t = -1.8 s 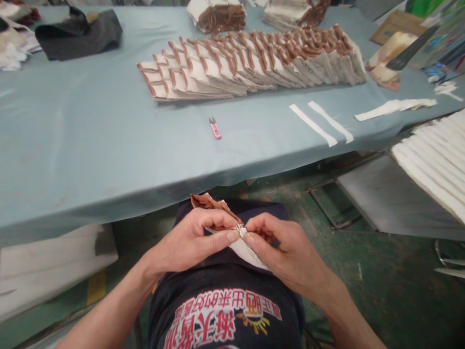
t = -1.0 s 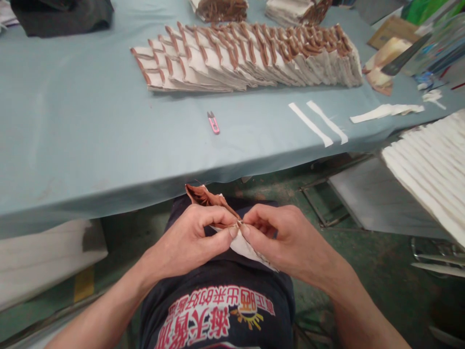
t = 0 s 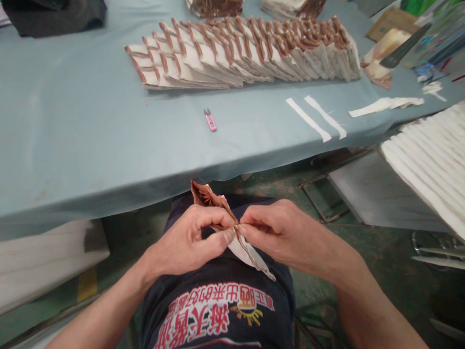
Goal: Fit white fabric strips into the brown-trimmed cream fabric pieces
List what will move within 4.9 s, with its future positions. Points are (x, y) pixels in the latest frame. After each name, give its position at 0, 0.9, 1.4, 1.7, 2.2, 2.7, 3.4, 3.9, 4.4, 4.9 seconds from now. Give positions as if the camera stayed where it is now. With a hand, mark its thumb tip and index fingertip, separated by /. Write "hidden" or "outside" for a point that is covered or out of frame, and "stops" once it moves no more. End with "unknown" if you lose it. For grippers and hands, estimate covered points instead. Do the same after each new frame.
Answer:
brown-trimmed cream fabric piece: (231, 230) (232, 231) (228, 240) (220, 241) (222, 233) (214, 245) (207, 220) (183, 201) (197, 189) (206, 199)
pink thread snips: (210, 120) (210, 120) (210, 120) (210, 120) (210, 120) (210, 120) (205, 117) (206, 125) (184, 233) (202, 254)
left hand: (235, 232)/(233, 247) (231, 232)/(236, 247) (238, 236)/(226, 251) (233, 241)/(213, 258) (222, 223)/(216, 247) (211, 212)/(212, 230) (189, 201)/(192, 230) (163, 189)/(174, 215) (187, 196)/(188, 223) (195, 204)/(193, 234)
right hand: (243, 229)/(250, 244) (243, 229)/(253, 241) (238, 234)/(247, 244) (230, 234)/(236, 244) (234, 242)/(230, 236) (224, 239)/(230, 245) (211, 125)/(223, 131) (204, 123)/(210, 133) (179, 218)/(195, 259) (182, 234)/(192, 263)

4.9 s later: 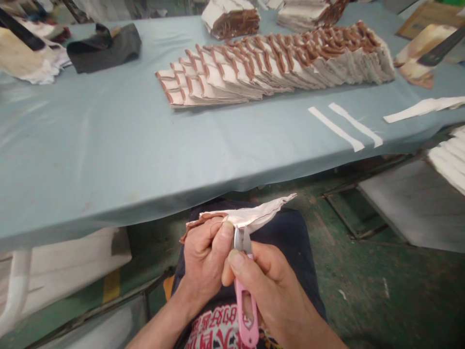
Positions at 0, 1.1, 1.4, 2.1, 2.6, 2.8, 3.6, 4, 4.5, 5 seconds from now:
brown-trimmed cream fabric piece: (237, 218) (234, 222) (234, 223) (231, 219) (226, 220) (229, 224) (232, 227) (230, 218) (252, 237) (257, 241)
pink thread snips: (246, 286) (242, 293) (241, 291) (248, 288) (261, 283) (270, 281) (260, 159) (248, 132) stops
left hand: (226, 223)/(225, 255) (226, 225)/(225, 259) (226, 226)/(226, 257) (224, 229)/(224, 257) (220, 232)/(226, 250) (220, 235)/(223, 255) (219, 218)/(227, 240) (216, 203)/(222, 229) (246, 218)/(246, 236) (253, 221)/(250, 239)
right hand: (219, 259)/(228, 290) (220, 265)/(227, 297) (221, 265)/(227, 298) (225, 258)/(231, 295) (240, 251)/(246, 291) (249, 250)/(259, 285) (258, 157)/(253, 157) (239, 162)/(234, 162) (267, 231)/(266, 241) (273, 239)/(271, 247)

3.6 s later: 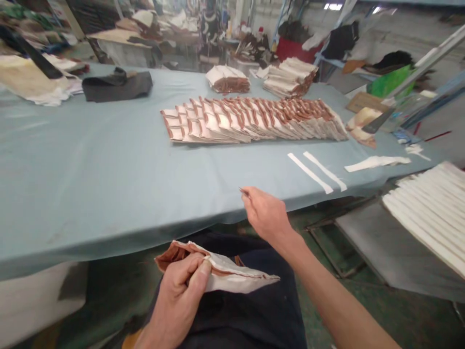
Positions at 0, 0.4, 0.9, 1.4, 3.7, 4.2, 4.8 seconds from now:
brown-trimmed cream fabric piece: (218, 270) (216, 261) (237, 283) (242, 288) hidden hidden (247, 243)
pink thread snips: (248, 196) (239, 170) stops
white fabric strip: (310, 173) (310, 173) (310, 173) (310, 173) (310, 173) (310, 172) (280, 204)
left hand: (206, 260)/(211, 286) (204, 245)/(208, 272) (232, 262)/(231, 281) (238, 265)/(235, 284) unknown
right hand: (246, 197)/(242, 196) (228, 202)/(225, 200) (251, 276)/(251, 286) (258, 284)/(256, 294) unknown

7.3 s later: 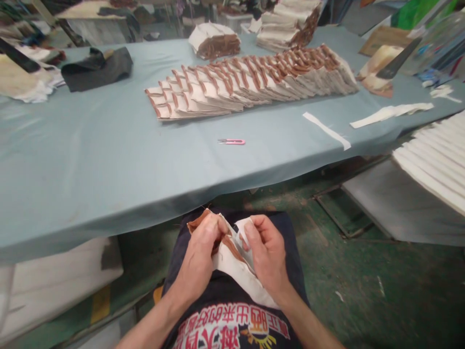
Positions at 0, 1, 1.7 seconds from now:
brown-trimmed cream fabric piece: (231, 260) (230, 248) (226, 245)
white fabric strip: (246, 242) (259, 261) (252, 248)
right hand: (246, 221)/(245, 233) (245, 248)/(248, 264) (240, 236)/(243, 246)

